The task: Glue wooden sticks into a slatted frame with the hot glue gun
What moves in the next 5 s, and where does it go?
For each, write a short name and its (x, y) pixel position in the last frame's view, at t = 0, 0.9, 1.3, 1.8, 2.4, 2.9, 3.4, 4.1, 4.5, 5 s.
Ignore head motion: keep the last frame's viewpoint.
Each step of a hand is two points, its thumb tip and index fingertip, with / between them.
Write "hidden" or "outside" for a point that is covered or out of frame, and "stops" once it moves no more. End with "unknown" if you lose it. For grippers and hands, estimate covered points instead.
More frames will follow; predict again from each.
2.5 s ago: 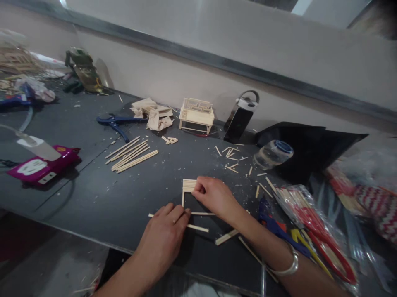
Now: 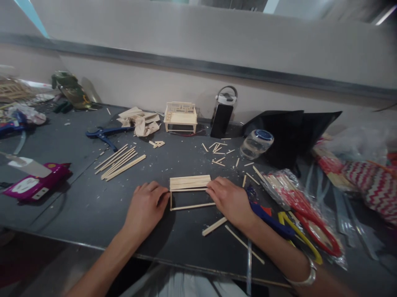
thin wooden stick: (189, 190) (198, 186) (197, 186) (194, 187) (190, 188) (190, 188) (190, 188) (193, 186) hidden hidden
left hand: (167, 193)/(168, 194) (195, 187)/(196, 188) (196, 188)/(196, 187) (189, 185)/(190, 188) (174, 173)/(172, 173) (176, 187)/(173, 186) (176, 176)/(173, 178) (187, 180)/(189, 180) (194, 191)/(201, 172) (189, 184)/(204, 162)
right hand: (210, 189)/(208, 190) (217, 189)/(218, 192) (217, 186)/(216, 190) (208, 184)/(209, 188) (211, 183)/(209, 185) (205, 183)/(204, 186) (217, 176)/(214, 179) (212, 179)/(210, 183) (220, 189)/(218, 194) (230, 169)/(228, 172)

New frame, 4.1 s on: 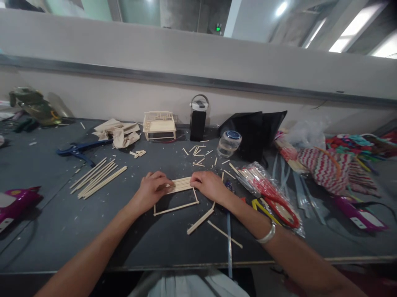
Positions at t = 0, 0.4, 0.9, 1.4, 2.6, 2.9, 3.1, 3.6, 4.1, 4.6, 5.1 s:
blue hot glue gun: (234, 194) (234, 194) (234, 194) (234, 194) (234, 194) (234, 194) (234, 194) (234, 194) (234, 194) (234, 194) (237, 203)
left hand: (170, 185)/(173, 186) (178, 195)/(183, 176) (173, 189)/(184, 166) (172, 184)/(183, 163) (153, 162)/(148, 174) (146, 192)/(148, 198) (151, 202)/(155, 201) (153, 205)/(158, 202) (155, 200)/(155, 208) (137, 188)/(129, 205) (150, 206)/(147, 213)
right hand: (194, 181)/(192, 185) (201, 189)/(200, 194) (207, 170)/(205, 172) (193, 191)/(192, 195) (200, 197)/(203, 204) (199, 192)/(200, 194) (200, 191)/(197, 194) (200, 190)/(196, 196) (202, 189)/(204, 196) (236, 188)/(243, 202) (252, 220)/(242, 201)

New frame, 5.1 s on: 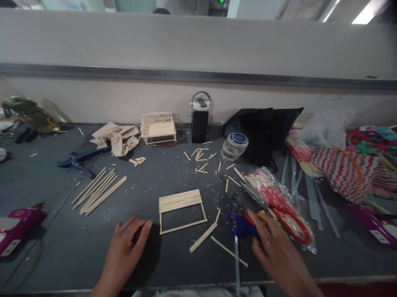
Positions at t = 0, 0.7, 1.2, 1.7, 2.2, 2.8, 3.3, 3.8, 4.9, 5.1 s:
blue hot glue gun: (242, 224) (244, 209) (182, 218) (180, 214) (179, 214) (180, 215) (191, 220) (234, 220) stops
thin wooden stick: (106, 196) (106, 196) (106, 196) (106, 196) (106, 196) (106, 196) (106, 196) (112, 188) (178, 215) (181, 213)
left hand: (151, 224)/(149, 230) (161, 236)/(161, 233) (159, 236)/(162, 235) (159, 235)/(162, 236) (160, 235)/(161, 236) (160, 234)/(161, 236) (144, 226)/(147, 227) (109, 195)/(108, 200) (171, 218)/(175, 217) (176, 217)/(179, 215)
right hand: (258, 234)/(248, 213) (238, 218)/(229, 220) (182, 226)/(181, 231) (180, 219)/(178, 224) (179, 218)/(176, 218) (180, 220)/(176, 216) (196, 229)/(189, 234) (221, 229)/(217, 227) (227, 220)/(230, 215) (226, 220)/(228, 215)

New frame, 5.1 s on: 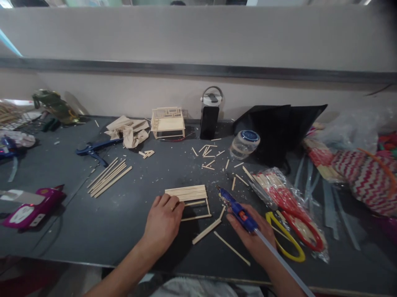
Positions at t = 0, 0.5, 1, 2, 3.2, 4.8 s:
blue hot glue gun: (239, 214) (235, 216) (233, 214) (233, 214) (243, 215) (232, 195)
right hand: (230, 216)/(233, 212) (228, 219)/(229, 219) (227, 217)/(226, 217) (227, 217)/(226, 217) (234, 219)/(233, 216) (218, 196)/(222, 198)

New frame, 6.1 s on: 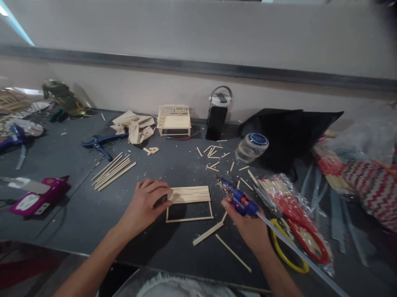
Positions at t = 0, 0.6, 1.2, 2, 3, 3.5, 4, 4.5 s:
blue hot glue gun: (240, 200) (239, 200) (238, 199) (233, 204) (233, 205) (251, 212) (221, 234) (193, 218)
thin wooden stick: (115, 176) (115, 176) (115, 176) (115, 176) (115, 176) (119, 170) (124, 169) (146, 196)
left hand: (171, 201)/(173, 195) (176, 203)/(179, 201) (179, 202)/(181, 205) (163, 211)/(167, 208) (152, 203)/(154, 202) (117, 177)/(114, 183) (120, 177)/(120, 181) (145, 202)/(148, 202)
right hand: (223, 202)/(230, 201) (223, 203)/(231, 200) (224, 202)/(228, 198) (218, 207)/(219, 200) (220, 209)/(222, 205) (236, 214)/(235, 210) (208, 240)/(213, 241) (180, 228)/(194, 227)

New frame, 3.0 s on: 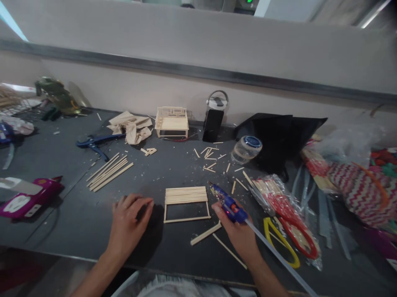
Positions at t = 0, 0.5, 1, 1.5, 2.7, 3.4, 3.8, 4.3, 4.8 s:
blue hot glue gun: (230, 205) (247, 211) (219, 232) (191, 217) (187, 214) (187, 214) (186, 215) (221, 219) (234, 217)
thin wooden stick: (111, 176) (116, 170) (122, 169) (144, 196) stops
left hand: (150, 203)/(152, 202) (114, 177)/(111, 184) (118, 177)/(118, 181) (143, 202)/(146, 202) stops
right hand: (217, 209)/(219, 204) (233, 213)/(232, 209) (206, 238)/(211, 239) (179, 227)/(192, 227) (176, 221)/(190, 223) (175, 222)/(190, 224) (176, 223)/(189, 224) (210, 223)/(216, 229) (223, 217)/(225, 223)

